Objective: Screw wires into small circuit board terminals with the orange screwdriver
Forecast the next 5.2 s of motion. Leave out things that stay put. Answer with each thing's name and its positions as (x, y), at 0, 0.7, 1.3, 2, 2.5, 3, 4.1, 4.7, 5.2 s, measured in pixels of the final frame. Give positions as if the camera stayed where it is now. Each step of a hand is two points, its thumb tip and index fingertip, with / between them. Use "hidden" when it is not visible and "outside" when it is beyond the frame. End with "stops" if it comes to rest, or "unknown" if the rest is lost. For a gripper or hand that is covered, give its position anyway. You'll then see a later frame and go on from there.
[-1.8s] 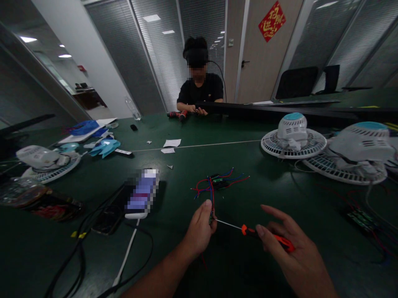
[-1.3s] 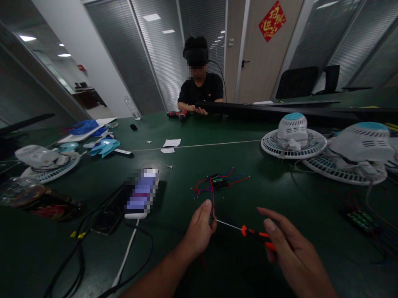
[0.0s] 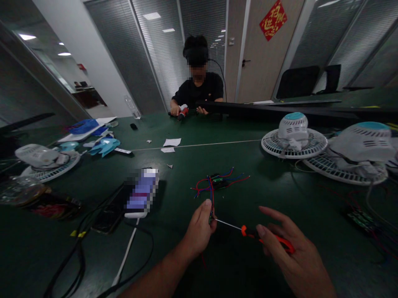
right hand: (260, 225)/(258, 211) (265, 221)/(256, 213) (261, 223)/(256, 213) (259, 225)/(257, 211) (259, 224)/(258, 210) (257, 227)/(258, 210) (259, 225)/(255, 211) (271, 218)/(257, 210) (260, 224)/(257, 209)

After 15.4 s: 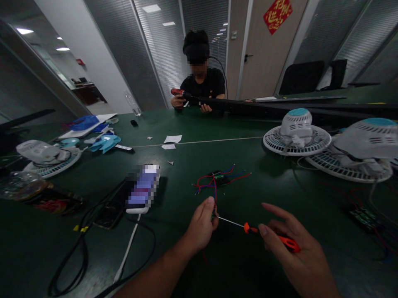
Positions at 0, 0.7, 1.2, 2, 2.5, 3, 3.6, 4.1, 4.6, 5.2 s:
right hand: (262, 223)/(261, 208) (266, 219)/(258, 209) (261, 223)/(259, 208) (265, 220)/(256, 210) (262, 223)/(262, 207) (270, 219)/(259, 209) (264, 222)/(261, 208) stops

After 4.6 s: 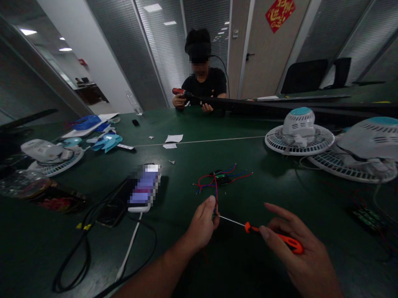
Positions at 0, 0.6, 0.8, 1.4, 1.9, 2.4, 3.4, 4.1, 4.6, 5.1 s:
right hand: (262, 225)/(263, 209) (264, 223)/(263, 209) (263, 224)/(264, 209) (268, 221)/(259, 210) (264, 221)/(261, 209) (263, 224)/(265, 208) (264, 221)/(260, 209) (264, 221)/(262, 207) (270, 217)/(260, 209) (263, 221)/(263, 208)

